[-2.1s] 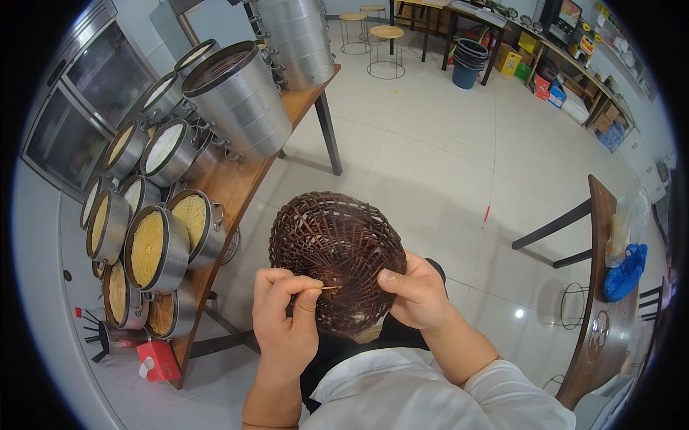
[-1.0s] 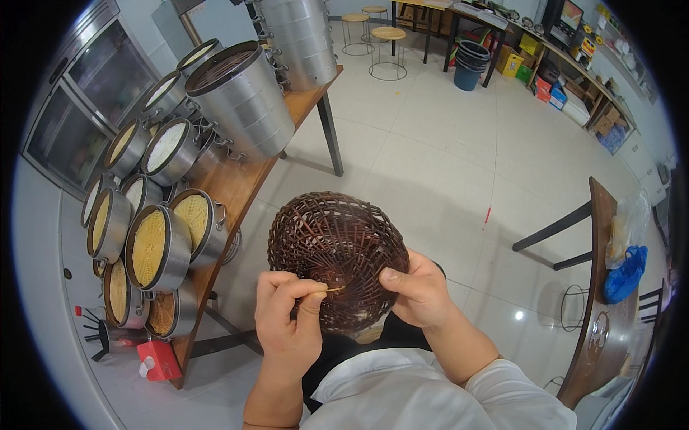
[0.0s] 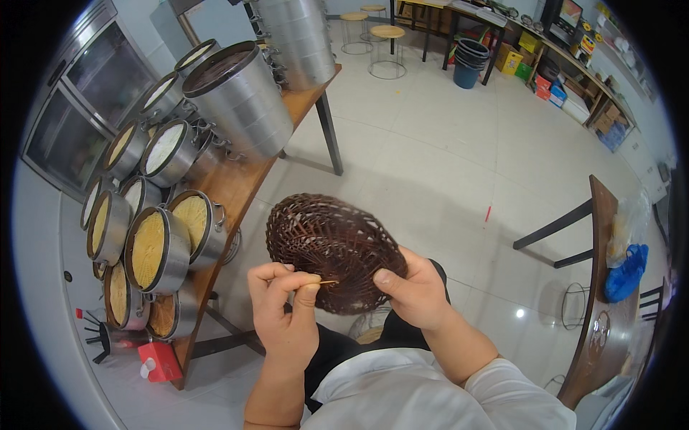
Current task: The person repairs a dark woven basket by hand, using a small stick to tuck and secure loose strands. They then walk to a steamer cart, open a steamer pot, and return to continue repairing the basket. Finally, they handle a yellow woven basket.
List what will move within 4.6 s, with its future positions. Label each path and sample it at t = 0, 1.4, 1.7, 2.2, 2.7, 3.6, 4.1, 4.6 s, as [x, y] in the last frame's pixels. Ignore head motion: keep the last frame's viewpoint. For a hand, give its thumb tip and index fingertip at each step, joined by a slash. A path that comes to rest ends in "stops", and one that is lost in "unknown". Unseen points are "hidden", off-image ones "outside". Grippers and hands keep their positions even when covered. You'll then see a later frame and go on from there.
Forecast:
dark brown woven basket: [335, 253] [359, 230] [360, 235] [350, 259] [348, 257] [343, 266] [347, 268] [349, 275]
small wooden stick: [327, 283] [315, 242] [328, 245] [359, 253] [352, 253] [353, 261] [357, 265] [357, 271]
left hand: [315, 283]/[312, 279] [301, 254]/[298, 251] [286, 253]/[283, 248] [348, 265]/[350, 253] [342, 263]/[345, 250] [343, 272]/[345, 262] [348, 273]/[351, 266] [345, 280]/[348, 271]
right hand: [377, 272]/[357, 243] [395, 246]/[386, 220] [395, 247]/[385, 221] [378, 263]/[360, 235] [370, 269]/[354, 240] [374, 250]/[352, 257] [365, 262]/[355, 266] [371, 261]/[359, 272]

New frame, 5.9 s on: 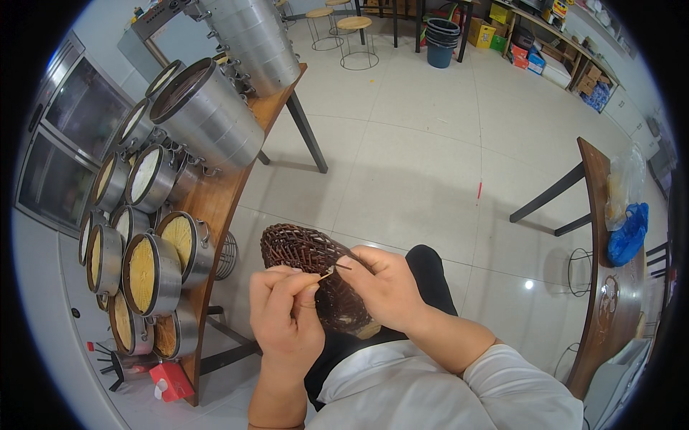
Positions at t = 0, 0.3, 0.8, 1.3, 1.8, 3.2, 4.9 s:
left hand: [312, 282]/[314, 276] [309, 282]/[311, 275] [306, 280]/[308, 273] [311, 278]/[311, 272] [317, 277]/[316, 274] [312, 277]/[310, 273] [321, 271]/[316, 266]

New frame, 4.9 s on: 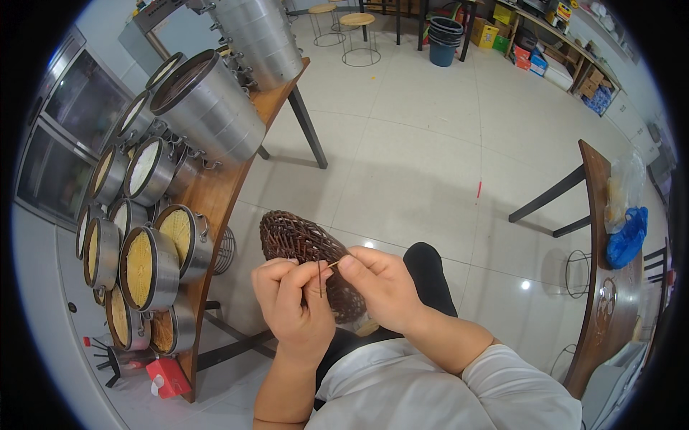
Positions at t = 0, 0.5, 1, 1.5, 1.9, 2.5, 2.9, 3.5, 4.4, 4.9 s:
dark brown woven basket: [314, 262] [348, 236] [320, 256] [317, 264] [312, 263] [314, 267] [314, 269] [325, 253] [304, 247] [301, 246]
small wooden stick: [333, 264] [328, 261] [324, 258] [319, 254] [317, 255] [323, 264] [318, 271] [279, 250] [328, 271] [325, 273]
left hand: [324, 267]/[319, 262] [261, 252]/[259, 258] [249, 250]/[261, 252] [316, 265]/[309, 256] [311, 269]/[307, 260] [317, 277]/[314, 265] [317, 284]/[311, 277] [265, 253]/[263, 250] [319, 283]/[315, 275] [316, 289]/[316, 277]
right hand: [343, 258]/[322, 269] [386, 216]/[364, 224] [355, 246]/[331, 238] [341, 264]/[320, 250] [338, 270]/[317, 254] [341, 274]/[318, 257] [342, 271]/[318, 255] [362, 230]/[335, 223] [338, 280]/[315, 245] [332, 285]/[307, 240]

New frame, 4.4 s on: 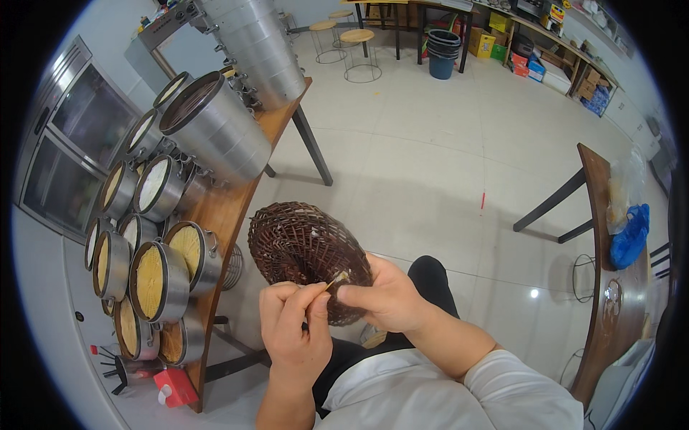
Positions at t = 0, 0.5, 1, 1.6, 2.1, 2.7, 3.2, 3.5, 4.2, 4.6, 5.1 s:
small wooden stick: [332, 283] [329, 284] [328, 292] [324, 294] [328, 295] [330, 299] [315, 290] [307, 286] [337, 280] [333, 279] [322, 289]
left hand: [323, 294]/[320, 286] [320, 299]/[320, 288] [320, 301]/[319, 291] [321, 303]/[315, 295] [326, 302]/[317, 297] [330, 306]/[318, 303] [290, 311]/[298, 289] [295, 302]/[296, 280] [327, 287]/[327, 279] [326, 280]/[321, 278] [318, 291]/[316, 289]
right hand: [341, 291]/[319, 259] [336, 296]/[312, 254] [335, 303]/[310, 267] [336, 301]/[313, 271] [335, 304]/[312, 268] [338, 310]/[311, 266] [352, 280]/[333, 241] [348, 280]/[330, 243] [345, 290]/[323, 256] [338, 293]/[316, 259] [339, 291]/[318, 253]

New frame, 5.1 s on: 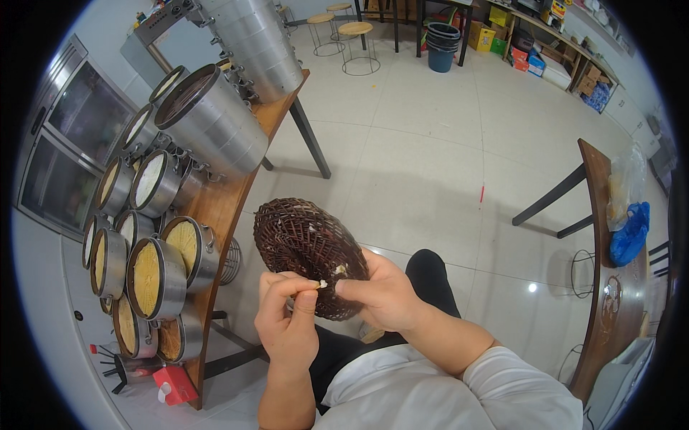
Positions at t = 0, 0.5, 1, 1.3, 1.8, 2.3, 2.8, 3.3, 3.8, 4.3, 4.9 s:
dark brown woven basket: [310, 256] [316, 247] [316, 249] [318, 250] [310, 258] [305, 262] [306, 258] [304, 269] [318, 253] [319, 250] [323, 246]
small wooden stick: [320, 285] [325, 290] [330, 266] [333, 266] [332, 274] [328, 281] [330, 281] [334, 292] [318, 310] [337, 274] [338, 274]
left hand: [316, 287]/[314, 285] [318, 296]/[319, 283] [330, 279]/[324, 266] [331, 280]/[327, 268] [324, 283]/[323, 276] [321, 289]/[317, 283] [322, 291]/[321, 282] [321, 295]/[323, 287] [319, 309]/[311, 301] [329, 285]/[327, 277] [330, 289]/[329, 278]
right hand: [337, 287]/[316, 248] [344, 277]/[322, 238] [339, 280]/[320, 244] [341, 282]/[321, 245] [338, 289]/[316, 256] [336, 292]/[311, 256] [332, 295]/[308, 253] [337, 306]/[307, 265] [349, 288]/[322, 241] [354, 295]/[324, 239] [350, 294]/[324, 237]

